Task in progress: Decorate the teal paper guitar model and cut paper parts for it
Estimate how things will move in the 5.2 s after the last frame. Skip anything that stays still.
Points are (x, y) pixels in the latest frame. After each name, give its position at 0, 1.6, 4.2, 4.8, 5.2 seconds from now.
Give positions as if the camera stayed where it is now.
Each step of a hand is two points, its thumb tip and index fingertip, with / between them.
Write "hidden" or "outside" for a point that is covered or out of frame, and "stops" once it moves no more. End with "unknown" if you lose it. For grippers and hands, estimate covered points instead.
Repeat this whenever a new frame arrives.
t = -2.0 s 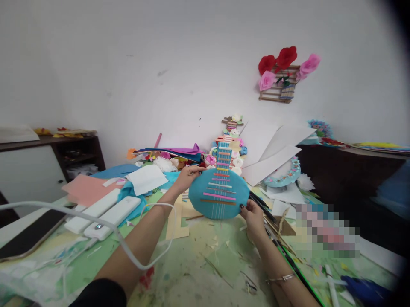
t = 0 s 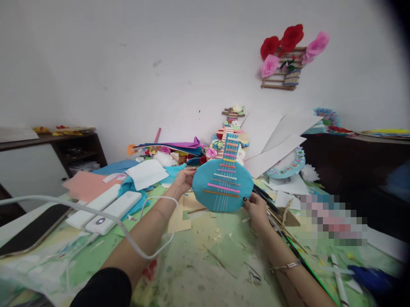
teal paper guitar model: (224, 182) (226, 184) (230, 224) stops
blue hot glue gun: (373, 280) (373, 280) (375, 279) (258, 279) (255, 275)
left hand: (198, 171)/(197, 170) (201, 175)/(203, 173) (221, 256)/(216, 255) stops
right hand: (240, 197)/(241, 195) (241, 199)/(243, 195) (379, 306)/(369, 298) (267, 294)/(257, 298) (262, 291)/(254, 293)

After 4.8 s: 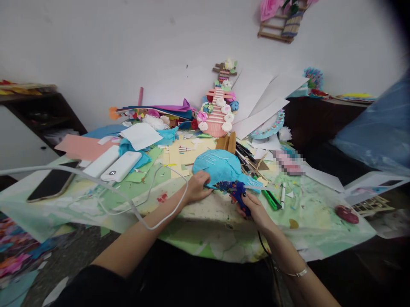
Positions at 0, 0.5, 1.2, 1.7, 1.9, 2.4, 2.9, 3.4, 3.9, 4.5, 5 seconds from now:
blue hot glue gun: (236, 191) (234, 190) (239, 191) (246, 190) (248, 189) stops
left hand: (212, 188)/(208, 186) (211, 188)/(208, 186) (212, 186)/(208, 186) (213, 186)/(208, 182) (211, 185)/(208, 182) (208, 182)/(208, 181) (206, 183)/(208, 183) (201, 185)/(203, 187) stops
right hand: (241, 194)/(235, 200) (238, 194)/(234, 199) (243, 194)/(237, 199) (249, 194)/(242, 197) (251, 194)/(243, 196) (254, 195)/(245, 196) stops

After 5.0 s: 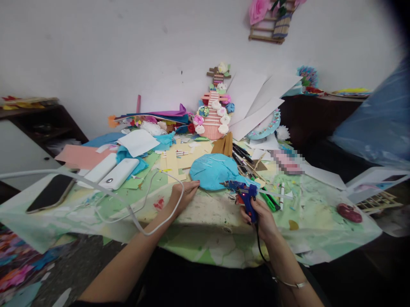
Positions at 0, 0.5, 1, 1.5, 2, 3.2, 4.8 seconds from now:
blue hot glue gun: (246, 192) (246, 193) (246, 193) (246, 193) (247, 193) (309, 195) (307, 199)
left hand: (197, 187)/(201, 184) (198, 189)/(200, 191) (209, 194)/(204, 175) (212, 190)/(208, 166) (211, 190)/(209, 166) (209, 186)/(209, 168) (205, 177)/(209, 176)
right hand: (250, 198)/(242, 200) (250, 198)/(242, 200) (250, 198)/(242, 199) (251, 198)/(242, 199) (252, 199)/(244, 199) (305, 202)/(313, 200) (244, 173)/(241, 160)

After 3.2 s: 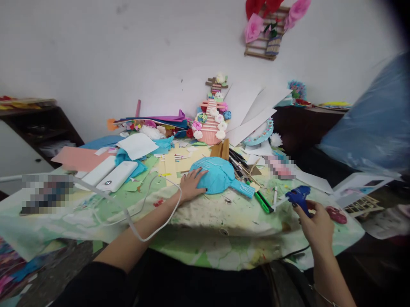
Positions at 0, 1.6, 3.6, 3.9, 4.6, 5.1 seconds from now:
teal paper guitar model: (215, 175) (213, 167) (209, 133) stops
left hand: (206, 189)/(207, 171) (203, 179)/(206, 178) (191, 123)/(190, 124) (191, 125)/(190, 126) (187, 131)/(187, 129) (209, 164)/(209, 160)
right hand: (295, 203)/(303, 202) (240, 176)/(237, 164) (221, 187)/(217, 174) (221, 187)/(217, 174) (221, 183)/(218, 172) (222, 172)/(219, 168)

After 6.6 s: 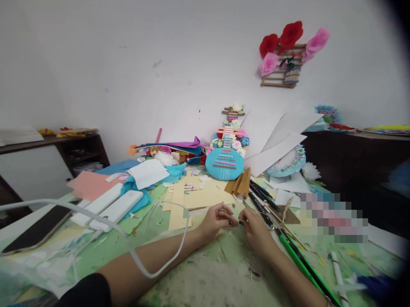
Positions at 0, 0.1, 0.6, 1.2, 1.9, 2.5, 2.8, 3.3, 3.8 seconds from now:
L-shaped pale yellow paper strip: (177, 206) (177, 206) (177, 206) (177, 206) (191, 192) (220, 224) (218, 227) stops
left hand: (235, 225)/(230, 215) (235, 224)/(230, 215) (233, 221)/(231, 209) (182, 196)/(182, 188) (197, 183)/(193, 174) (223, 211)/(226, 204) (198, 194)/(196, 184) (186, 191)/(179, 186) (189, 192)/(180, 186)
right hand: (247, 224)/(242, 224) (247, 223)/(243, 223) (246, 214)/(247, 223) (246, 216)/(245, 220) (247, 218)/(243, 216) (229, 224)/(231, 211) (232, 221)/(235, 211) (233, 223)/(234, 212) (235, 221)/(235, 213)

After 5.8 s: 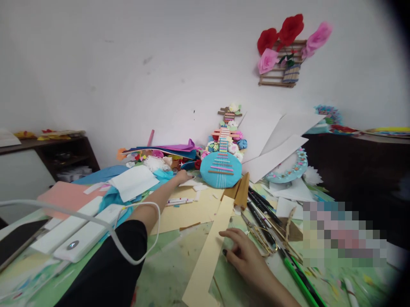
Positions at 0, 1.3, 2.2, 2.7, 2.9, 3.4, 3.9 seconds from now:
L-shaped pale yellow paper strip: (211, 252) (209, 251) (211, 248) (212, 253) (217, 250) (190, 214) (166, 220)
white paper scrap: hidden (178, 209) (167, 201) (163, 197) (163, 197) (154, 192) (199, 234)
right hand: (230, 254)/(219, 235) (203, 224)/(207, 213) (221, 212)/(230, 203) (208, 218)/(223, 205) (213, 213)/(223, 205) (202, 205)/(202, 204) (211, 219)/(212, 219)

